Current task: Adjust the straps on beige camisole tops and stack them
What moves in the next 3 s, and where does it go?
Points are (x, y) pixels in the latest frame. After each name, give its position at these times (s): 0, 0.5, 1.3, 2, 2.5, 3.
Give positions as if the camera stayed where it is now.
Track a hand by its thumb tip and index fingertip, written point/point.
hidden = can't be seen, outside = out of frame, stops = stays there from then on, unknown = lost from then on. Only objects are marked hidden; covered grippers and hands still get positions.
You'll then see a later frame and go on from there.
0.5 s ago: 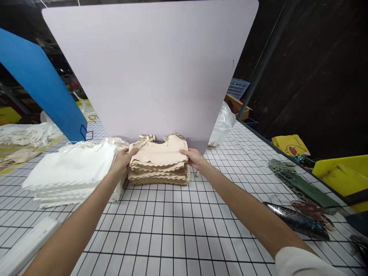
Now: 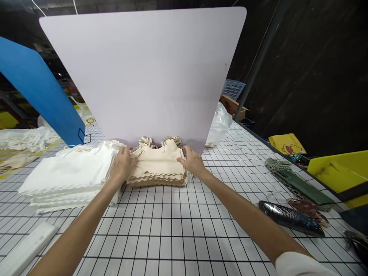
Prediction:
beige camisole top: (158, 160) (154, 161) (156, 168) (156, 163) (156, 153) (155, 161)
left hand: (138, 156)/(135, 149) (176, 176)/(177, 162) (158, 198)/(157, 195) (131, 159)/(132, 164) (136, 154)/(130, 153) (139, 161)/(139, 154)
right hand: (175, 158)/(178, 149) (210, 148)/(205, 151) (193, 159)/(193, 163) (176, 146)/(176, 149) (179, 149)/(178, 148) (170, 160)/(170, 152)

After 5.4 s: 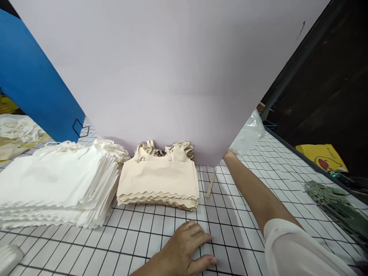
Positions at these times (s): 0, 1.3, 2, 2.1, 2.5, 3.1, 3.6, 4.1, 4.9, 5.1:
loose bunch of beige camisoles: hidden (224, 161) (259, 218) (257, 216) (274, 240) (292, 267) stops
left hand: (217, 264)/(215, 241) (213, 255)/(216, 243) (213, 255)/(216, 246) (213, 255)/(215, 246) (212, 254)/(213, 244) outside/(226, 247) outside outside (154, 265)/(147, 250) (149, 250)/(149, 232)

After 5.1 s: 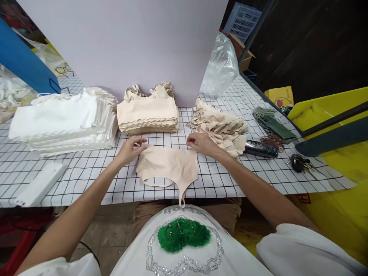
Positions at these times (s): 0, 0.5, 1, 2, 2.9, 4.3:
beige camisole top: (168, 165) (169, 164) (168, 133) (171, 172) (170, 173) (169, 174)
left hand: (149, 146)/(147, 143) (153, 149)/(152, 146) (140, 123)/(138, 120) (145, 189)/(151, 186) (145, 144)/(147, 143) (146, 148)/(147, 152)
right hand: (187, 143)/(187, 145) (185, 151)/(185, 150) (195, 115)/(199, 116) (200, 183)/(198, 182) (148, 147)/(150, 148) (144, 149)/(144, 151)

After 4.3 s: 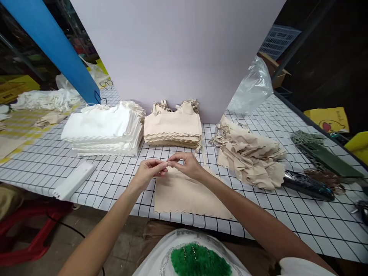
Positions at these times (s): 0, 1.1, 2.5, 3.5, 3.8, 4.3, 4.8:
left hand: (169, 162)/(168, 166) (177, 182)/(176, 181) (177, 180)/(174, 184) (193, 164)/(193, 163) (196, 153)/(198, 152) (192, 152)/(193, 152) (199, 154)/(196, 155)
right hand: (167, 162)/(166, 164) (180, 173)/(180, 177) (176, 176)/(179, 182) (209, 175)/(207, 177) (206, 151)/(205, 150) (203, 151)/(193, 147) (201, 153)/(193, 148)

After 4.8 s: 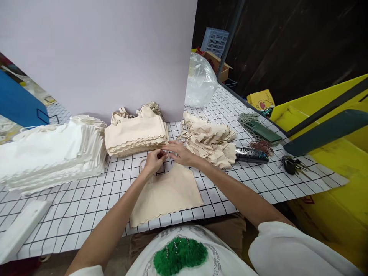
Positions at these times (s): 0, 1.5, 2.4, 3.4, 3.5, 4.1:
beige camisole top: (166, 194) (166, 194) (167, 195) (167, 195) (167, 194) (164, 186)
left hand: (168, 155)/(166, 156) (169, 175)/(166, 174) (173, 182)/(172, 184) (174, 181)/(172, 185) (174, 181)/(172, 184) (165, 200)/(165, 180)
right hand: (169, 153)/(161, 150) (172, 164)/(173, 166) (172, 176)/(173, 178) (175, 177)/(178, 182) (174, 176)/(178, 178) (169, 177)/(163, 167)

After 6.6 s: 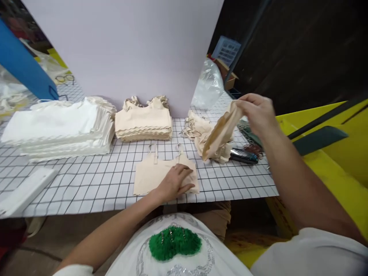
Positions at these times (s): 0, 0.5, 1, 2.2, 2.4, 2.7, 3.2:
loose bunch of beige camisoles: (202, 135) (202, 135) (202, 135) (212, 133) (215, 138) (238, 143) (238, 143)
beige camisole top: (161, 176) (169, 179) stops
beige camisole top: (222, 133) (198, 120) (188, 114) (120, 79) (129, 106) (162, 135) (160, 118)
left hand: (195, 185)/(194, 173) (191, 114)/(186, 115) unknown
right hand: (232, 102)/(235, 104) (199, 80)/(202, 87) (192, 82)/(193, 88) (196, 147)/(194, 146) (194, 133)/(191, 128) (175, 112)/(162, 109) (202, 100)/(198, 113)

